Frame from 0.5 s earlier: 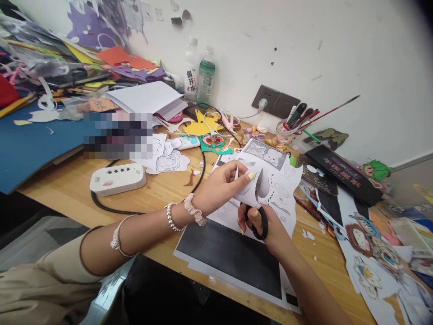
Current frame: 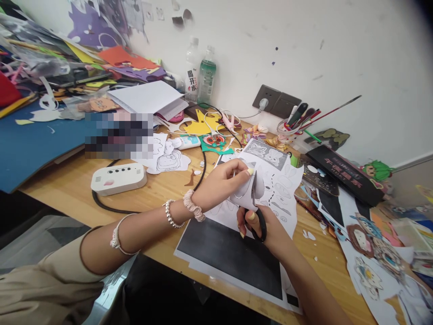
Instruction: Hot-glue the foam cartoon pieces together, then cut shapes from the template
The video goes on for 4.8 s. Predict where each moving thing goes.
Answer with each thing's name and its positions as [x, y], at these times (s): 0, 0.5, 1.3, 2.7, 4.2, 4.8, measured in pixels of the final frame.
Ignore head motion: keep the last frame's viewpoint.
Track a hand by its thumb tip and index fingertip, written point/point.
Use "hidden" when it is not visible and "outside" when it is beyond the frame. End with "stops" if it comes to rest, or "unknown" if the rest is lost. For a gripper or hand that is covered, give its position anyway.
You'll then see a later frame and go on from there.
left hand: [253, 170]/[246, 180] [256, 174]/[248, 181] [256, 175]/[247, 182] [257, 175]/[251, 182] [265, 186]/[255, 190] [267, 189]/[255, 190]
right hand: [245, 209]/[242, 230] [256, 209]/[239, 225] [254, 208]/[241, 226] stops

